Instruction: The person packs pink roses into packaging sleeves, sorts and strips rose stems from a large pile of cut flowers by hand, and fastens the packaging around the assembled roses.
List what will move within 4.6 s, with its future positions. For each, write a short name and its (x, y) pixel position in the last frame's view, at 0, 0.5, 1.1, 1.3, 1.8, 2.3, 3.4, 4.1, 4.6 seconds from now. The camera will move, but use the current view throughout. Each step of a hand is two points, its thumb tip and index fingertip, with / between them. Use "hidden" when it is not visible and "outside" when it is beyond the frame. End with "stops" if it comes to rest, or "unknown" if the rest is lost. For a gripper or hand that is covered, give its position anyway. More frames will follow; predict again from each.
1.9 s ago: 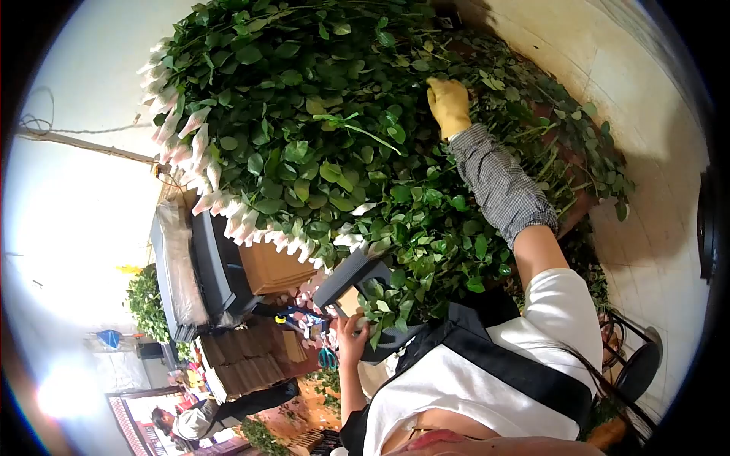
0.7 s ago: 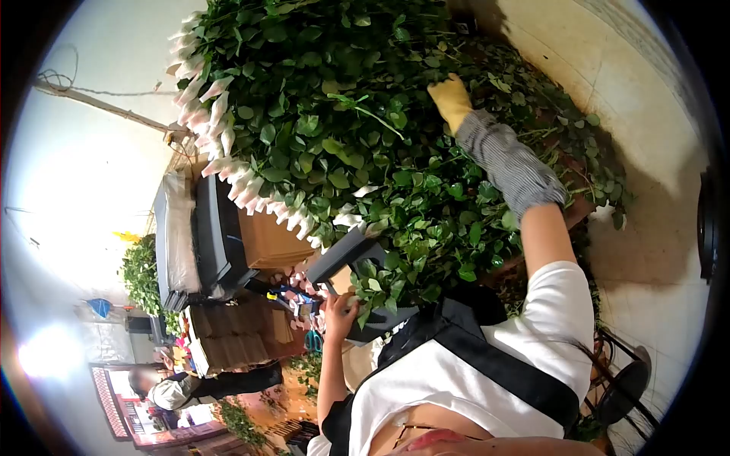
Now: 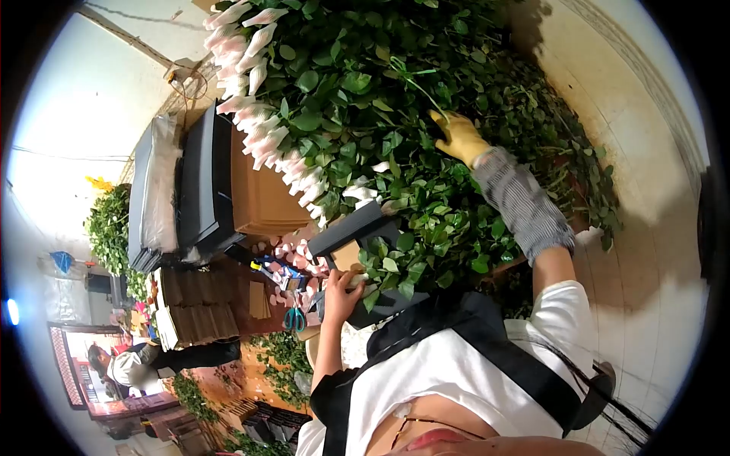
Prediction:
pink rose with leafy stem: (428, 142) (403, 234) (422, 249) (415, 246) (416, 240) (416, 240) hidden hidden hidden
pink rose with leafy stem: hidden hidden hidden hidden hidden (380, 93) (397, 253) (404, 238) (424, 242)
left hand: (362, 284)/(355, 273) (360, 284)/(353, 269) (360, 282)/(355, 270) (359, 284)/(355, 273) (358, 283)/(350, 265) (358, 285)/(357, 272) (355, 283)/(344, 261) (356, 282)/(345, 268) (359, 279)/(349, 261)
right hand: (440, 136)/(434, 112) (448, 215)/(445, 214) (445, 232)/(438, 228) (454, 239)/(441, 230) (399, 114)/(399, 100) (390, 84)/(389, 86) (470, 224)/(465, 219) (469, 216)/(467, 218) (468, 223)/(463, 222)

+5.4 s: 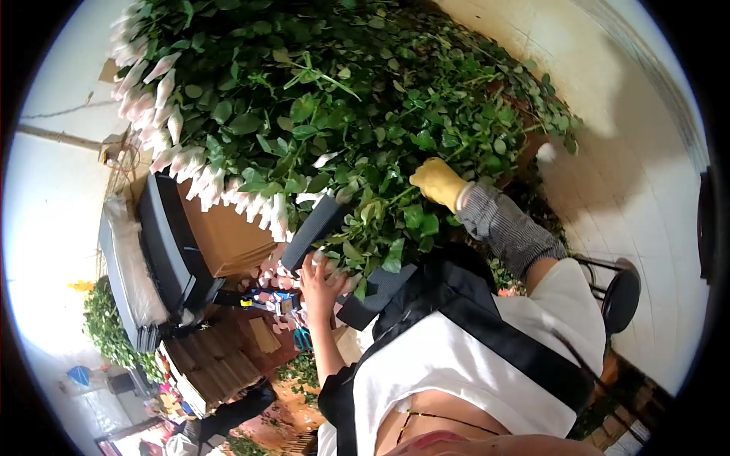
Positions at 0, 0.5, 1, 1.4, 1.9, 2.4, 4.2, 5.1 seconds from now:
pink rose with leafy stem: hidden hidden (245, 215) (333, 159) (349, 149) hidden hidden hidden
pink rose with leafy stem: hidden hidden hidden hidden hidden (285, 164) (347, 123) (376, 125)
right hand: (422, 186)/(421, 185) (381, 146)/(368, 127) (280, 178)/(283, 185) (361, 127)/(348, 129) (380, 131)/(369, 117) (298, 147)/(302, 146) (366, 92)/(364, 89) (266, 94)/(264, 97)

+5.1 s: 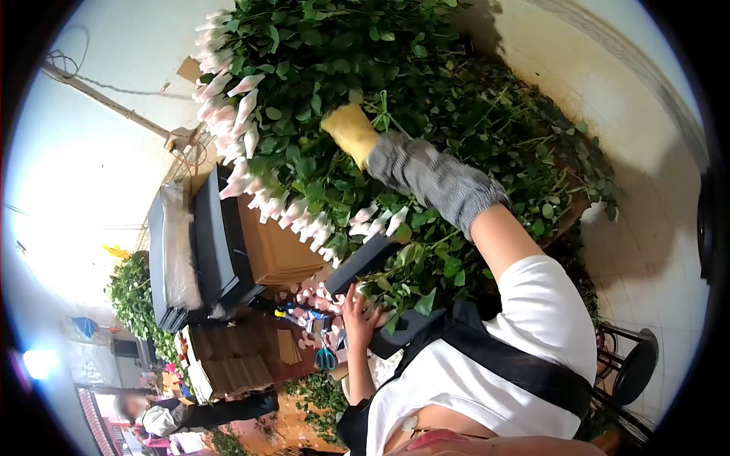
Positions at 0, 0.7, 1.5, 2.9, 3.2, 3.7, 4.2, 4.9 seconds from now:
pink rose with leafy stem: (314, 142) (394, 216) (419, 259) (409, 250) stops
white mesh bud sleeve: hidden hidden hidden (374, 311) (325, 334) hidden hidden hidden
white mesh bud sleeve: hidden hidden hidden (355, 304) (355, 304) (332, 312) hidden hidden
white mesh bud sleeve: hidden hidden hidden (348, 286) (348, 286) (348, 286) (348, 286) (321, 313)
left hand: (379, 310)/(365, 298) (379, 308)/(363, 293) (374, 312)/(360, 296) (364, 315)/(363, 321) (307, 336)/(309, 333) (327, 318)/(331, 322) (345, 303)/(344, 304) (323, 322)/(324, 326)
right hand: (339, 130)/(337, 132) (415, 204)/(399, 210) (434, 248)/(429, 233) (393, 301)/(392, 295) (378, 311)/(374, 304) (388, 293)/(387, 285) (378, 270)/(379, 271) (377, 272)/(380, 271)

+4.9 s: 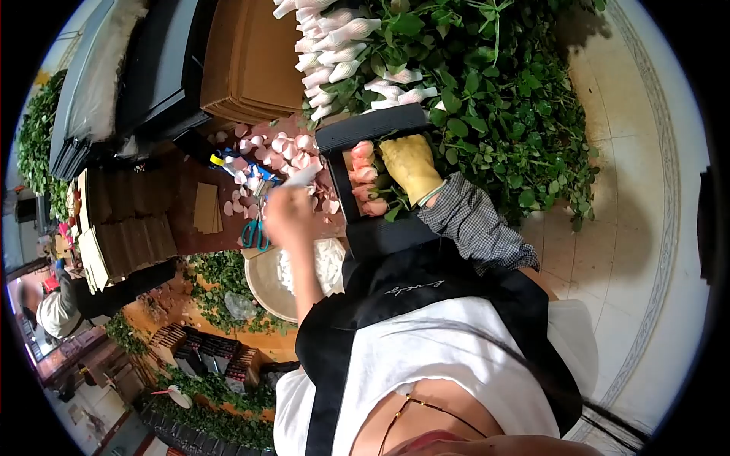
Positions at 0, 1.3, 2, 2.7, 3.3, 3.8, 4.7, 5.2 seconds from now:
left hand: (301, 191)/(298, 197) (371, 190)/(368, 173) (385, 188)/(380, 180) (369, 200)/(365, 192) (318, 201)/(312, 198) (349, 199)/(350, 196) (370, 199)/(365, 188) (377, 203)/(372, 191)
right hand: (386, 149)/(387, 149) (391, 184)/(389, 174) (396, 178)/(391, 175) (390, 182)/(391, 175) (383, 175)/(389, 168) (390, 192)/(387, 181) (387, 208)/(390, 193) (381, 172)/(384, 166)

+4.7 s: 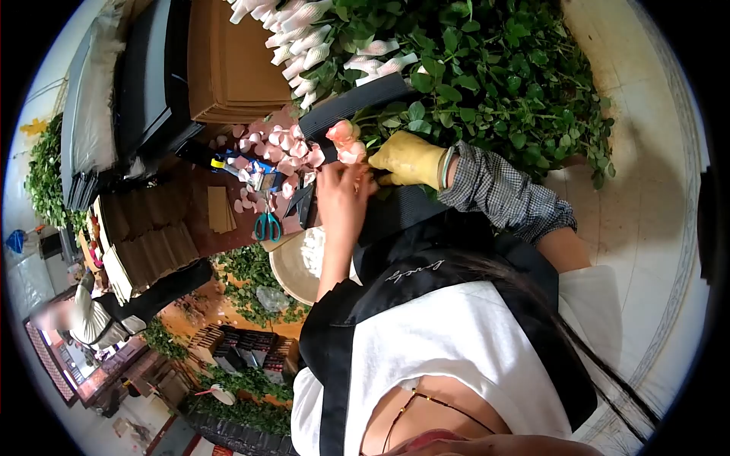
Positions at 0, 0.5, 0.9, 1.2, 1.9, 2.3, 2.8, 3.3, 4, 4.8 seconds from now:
left hand: (360, 177)/(353, 166) (369, 180)/(362, 168) (347, 165)/(334, 158) (357, 152)/(340, 144) (329, 163)/(323, 156) (280, 222)/(277, 219) (222, 227)/(211, 228) (293, 194)/(295, 190) (342, 162)/(340, 160) (225, 219)/(204, 218)
right hand: (382, 183)/(383, 167) (368, 148)/(371, 141) (369, 149)/(374, 143) (361, 145)/(353, 132) (359, 145)/(344, 127) (366, 165)/(359, 155) stops

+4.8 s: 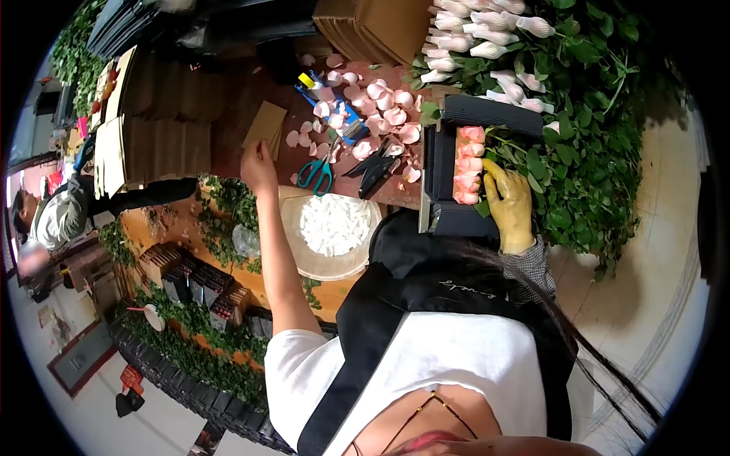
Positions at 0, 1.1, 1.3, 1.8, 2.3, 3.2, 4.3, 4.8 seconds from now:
black corrugated packaging sleeve: (474, 165) (474, 165) (474, 165) (474, 165) (476, 158) (471, 149) (479, 156) (474, 160)
small brown cardboard divider: (265, 128) (469, 161) (466, 163) (466, 166) (465, 158) (473, 137) hidden hidden
left hand: (271, 146)/(247, 134) (476, 168)/(458, 153) (484, 190)/(493, 148) (478, 199)/(487, 147) (473, 173)/(487, 147) (476, 199)/(485, 155) (476, 192)/(465, 169) (379, 181)/(364, 157)
right hand: (489, 175)/(487, 161) (494, 167)/(493, 156) (488, 164)/(489, 158) (520, 253)/(515, 229) (517, 215)/(534, 182) (490, 112)/(487, 79) (506, 170)/(503, 143) (482, 180)/(471, 158)

